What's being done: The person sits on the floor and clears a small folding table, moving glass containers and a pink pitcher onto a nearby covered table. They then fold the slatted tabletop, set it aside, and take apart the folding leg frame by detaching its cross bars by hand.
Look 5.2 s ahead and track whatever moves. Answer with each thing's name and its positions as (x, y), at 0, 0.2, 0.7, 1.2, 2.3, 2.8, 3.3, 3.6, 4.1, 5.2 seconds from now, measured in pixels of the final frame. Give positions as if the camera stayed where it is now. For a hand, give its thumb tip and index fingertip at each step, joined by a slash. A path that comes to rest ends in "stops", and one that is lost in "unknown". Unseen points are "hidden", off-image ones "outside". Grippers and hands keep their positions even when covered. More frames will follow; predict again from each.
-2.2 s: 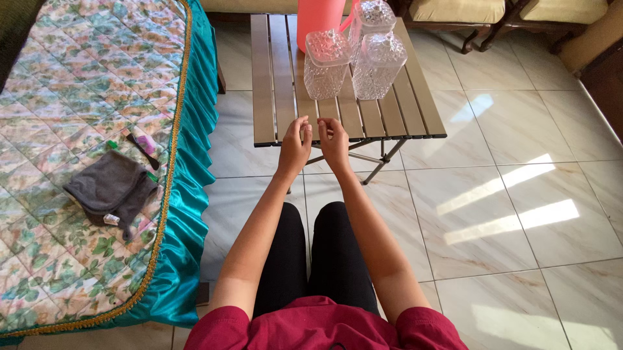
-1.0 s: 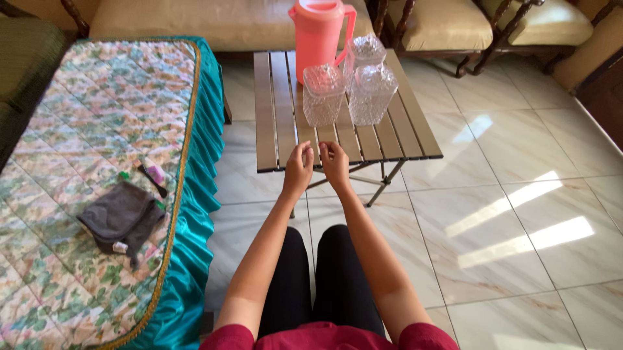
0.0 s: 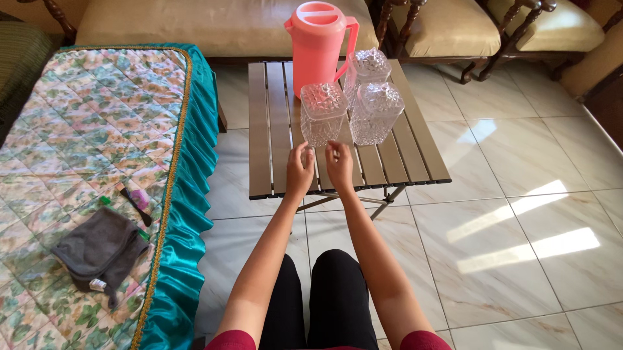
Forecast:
clear textured glass container with lid: (322, 115) (322, 115) (322, 115) (320, 109) (193, 162) (85, 208) outside outside outside outside
left hand: (311, 152)/(306, 143) (310, 145)/(300, 134) (308, 134)/(302, 122) (307, 127)/(298, 115) (187, 183)/(174, 165) (82, 229)/(74, 213) outside outside outside outside
right hand: (329, 147)/(330, 143) (333, 139)/(343, 132) (331, 131)/(343, 120) (327, 128)/(339, 118) (233, 163)/(234, 161) (140, 192)/(144, 192) (50, 225)/(58, 231) (20, 249)/(35, 257) outside outside

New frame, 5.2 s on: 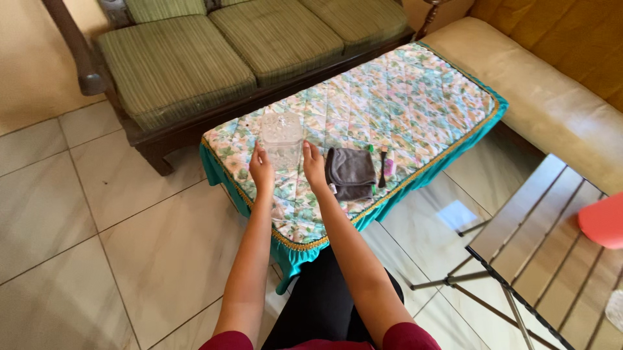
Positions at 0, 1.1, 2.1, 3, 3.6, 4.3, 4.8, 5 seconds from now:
clear textured glass container with lid: (615, 310) (615, 310) (615, 310) outside outside outside outside outside
left hand: (262, 149)/(258, 142) (414, 168)/(418, 157) outside outside outside outside outside outside
right hand: (306, 145)/(304, 142) (446, 177)/(442, 168) outside outside outside outside outside outside

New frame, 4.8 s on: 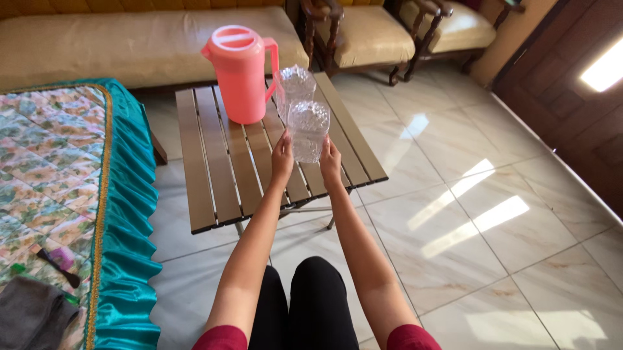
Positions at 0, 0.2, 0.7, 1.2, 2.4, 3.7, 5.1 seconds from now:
clear textured glass container with lid: (308, 131) (297, 132) (246, 140) (166, 159) outside outside outside
left hand: (288, 137)/(288, 128) (281, 140)/(276, 131) (227, 155)/(221, 142) (145, 184)/(137, 169) outside outside outside
right hand: (326, 138)/(322, 133) (317, 139)/(309, 135) (270, 146)/(263, 137) (194, 164)/(188, 160) outside outside outside

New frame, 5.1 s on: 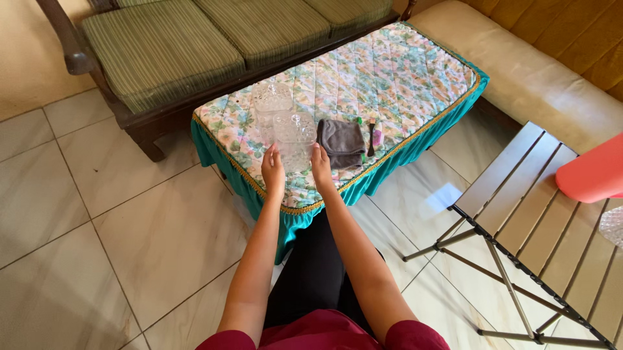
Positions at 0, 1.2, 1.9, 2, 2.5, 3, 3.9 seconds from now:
clear textured glass container with lid: (293, 142) (314, 107) (309, 103) (309, 105) (306, 109) stops
left hand: (277, 150)/(276, 143) (303, 116)/(294, 107) (303, 115)/(290, 107) (305, 116)/(291, 109) (320, 122)/(311, 114) (383, 132)/(383, 122) (529, 203)/(534, 194)
right hand: (316, 145)/(309, 145) (331, 109)/(323, 113) (327, 110)/(324, 110) (328, 110)/(326, 110) (340, 114)/(335, 110) (397, 136)/(396, 128) (544, 213)/(546, 203)

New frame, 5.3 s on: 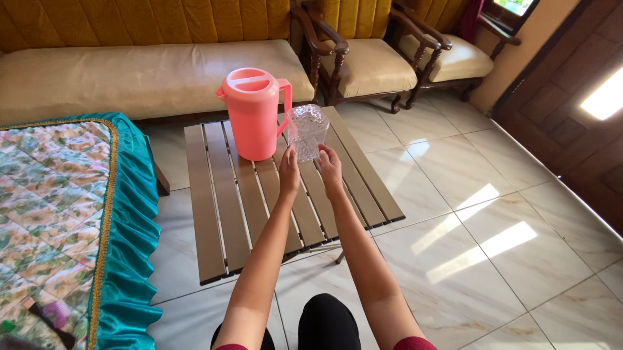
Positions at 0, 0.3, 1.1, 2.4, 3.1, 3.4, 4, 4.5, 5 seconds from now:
clear textured glass container with lid: (307, 133) (308, 134) (306, 138) (261, 178) (146, 228) (55, 281) outside outside outside
left hand: (292, 151)/(292, 144) (292, 146)/(291, 139) (294, 146)/(292, 140) (236, 218)/(231, 202) (98, 294)/(101, 270) outside outside outside outside
right hand: (322, 151)/(319, 145) (332, 144)/(330, 138) (328, 143)/(325, 139) (289, 208)/(284, 196) (174, 264)/(168, 243) (82, 315)/(71, 300) outside outside outside

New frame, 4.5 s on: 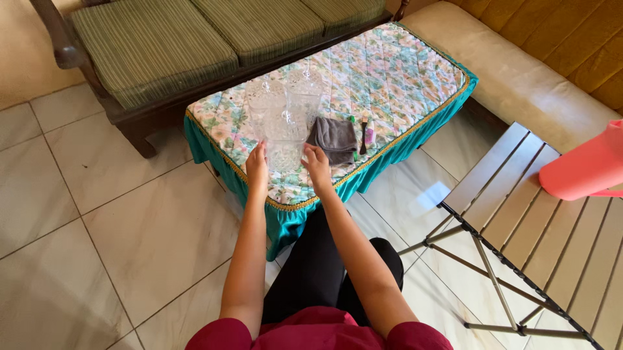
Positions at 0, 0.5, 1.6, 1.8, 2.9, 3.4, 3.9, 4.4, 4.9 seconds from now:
pink plastic pitcher: (587, 166) (587, 166) (587, 166) (587, 166) (587, 166) (587, 166) (587, 166) outside (622, 179)
left hand: (257, 145)/(264, 140) (260, 147)/(267, 144) (306, 138)/(304, 125) (337, 140)/(338, 128) (498, 186)/(504, 180) (548, 194)/(551, 189) (588, 190)/(588, 187) (612, 171)/(607, 171) outside/(621, 149)
right hand: (308, 150)/(304, 147) (306, 150)/(302, 147) (345, 147)/(341, 141) (370, 149)/(365, 142) (519, 200)/(517, 191) (576, 219)/(573, 211) (621, 221)/(617, 213) outside outside

